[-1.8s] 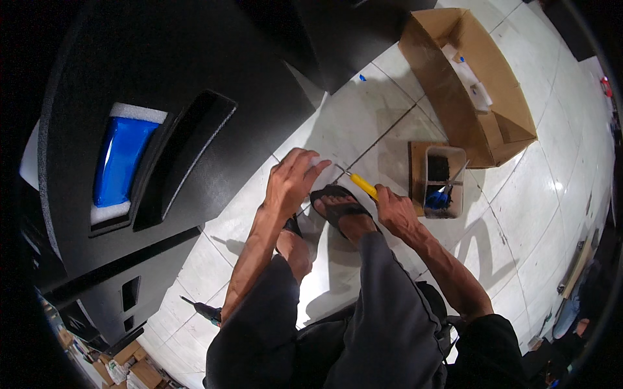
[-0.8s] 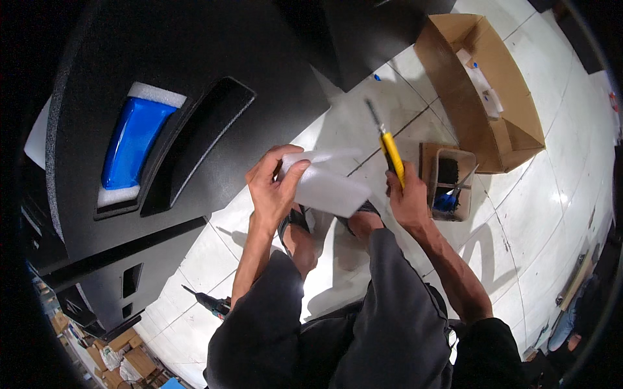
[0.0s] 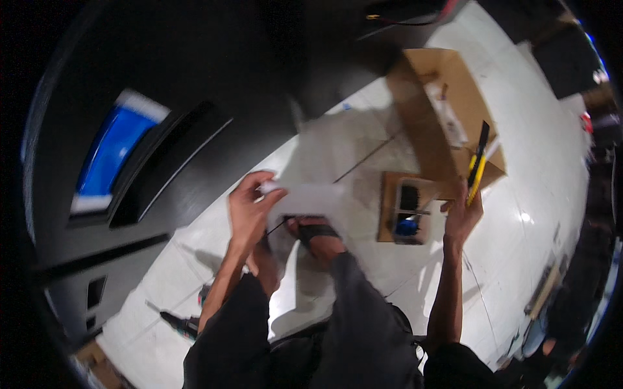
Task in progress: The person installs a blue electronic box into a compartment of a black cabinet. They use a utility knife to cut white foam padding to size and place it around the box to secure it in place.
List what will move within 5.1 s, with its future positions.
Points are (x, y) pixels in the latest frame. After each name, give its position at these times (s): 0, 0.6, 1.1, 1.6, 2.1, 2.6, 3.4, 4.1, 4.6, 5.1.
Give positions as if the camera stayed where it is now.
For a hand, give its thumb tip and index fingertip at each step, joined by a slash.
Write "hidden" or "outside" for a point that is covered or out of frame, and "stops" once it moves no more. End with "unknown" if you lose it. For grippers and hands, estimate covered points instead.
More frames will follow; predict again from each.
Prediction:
yellow utility knife: (477, 167) (387, 185) (379, 191) (354, 203) stops
white foam pad: (304, 199) (321, 207) (280, 197) (131, 175) (119, 162) (111, 160) (93, 189) (94, 177) (94, 163) (105, 149)
thin white foam offcut: (491, 150) (450, 124) hidden hidden hidden hidden hidden hidden hidden hidden
left hand: (285, 192)/(276, 177) (299, 200)/(295, 182) (267, 188)/(252, 170) (100, 175)/(106, 165) (94, 187)/(115, 180) (75, 181)/(98, 176) (99, 229)/(51, 227) (99, 197)/(47, 180) (82, 182)/(37, 162) (114, 161)/(47, 108)
right hand: (461, 181)/(458, 187) (358, 210)/(367, 209) (376, 203)/(385, 201) (249, 158)/(244, 135) (144, 143)/(163, 125) (131, 112)/(140, 108) (119, 114)/(81, 73) (121, 135)/(50, 119) (119, 123)/(48, 110) (141, 109)/(66, 68)

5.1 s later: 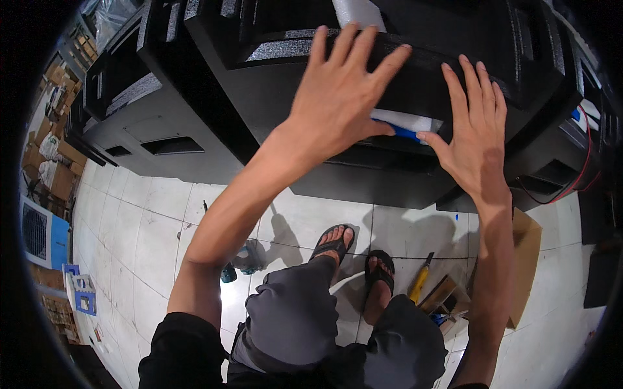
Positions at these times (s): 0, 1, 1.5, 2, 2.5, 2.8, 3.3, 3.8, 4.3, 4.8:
white foam pad: (401, 121) (410, 119) (414, 119) (417, 121) (371, 111) (370, 112) hidden hidden hidden hidden
left hand: (378, 124)/(407, 52) (396, 117)/(428, 65) (392, 114)/(432, 71) (394, 106)/(430, 73) (349, 117)/(365, 50) (351, 109)/(371, 56) (347, 80)/(371, 50) (382, 89)/(402, 47) (396, 101)/(416, 64) (398, 106)/(427, 60)
right hand: (429, 130)/(445, 68) (428, 126)/(444, 72) (429, 122)/(447, 74) (431, 120)/(449, 74) (380, 118)/(398, 55) (383, 111)/(391, 54) (390, 107)/(401, 55) (433, 117)/(455, 71) (428, 121)/(451, 73) (432, 118)/(450, 73)

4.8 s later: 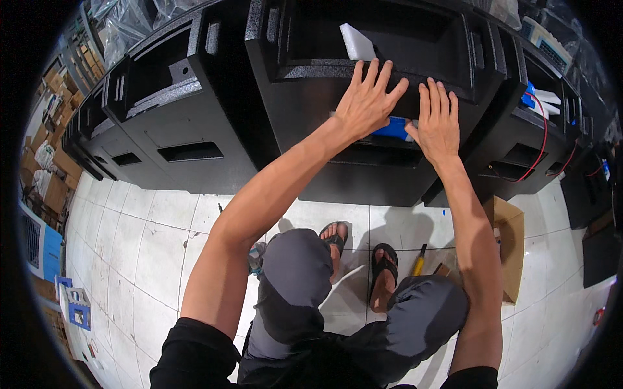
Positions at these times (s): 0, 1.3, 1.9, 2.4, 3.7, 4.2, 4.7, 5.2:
white foam pad: (357, 43) (357, 43) (383, 30) (386, 135) (375, 133) (379, 132) (383, 147) (402, 221)
left hand: (385, 115)/(405, 80) (353, 116)/(369, 78) (334, 195)/(335, 172) (373, 174)/(385, 148) (365, 172)/(381, 141) (369, 175)/(385, 141) (365, 166)/(357, 145) (384, 250)/(395, 212)
right hand: (411, 123)/(422, 88) (401, 89)/(421, 77) (410, 49)/(412, 44) (407, 148)/(404, 146) (398, 148)/(403, 148) (395, 145)/(407, 144) (398, 161)/(411, 149) (399, 224)/(406, 208)

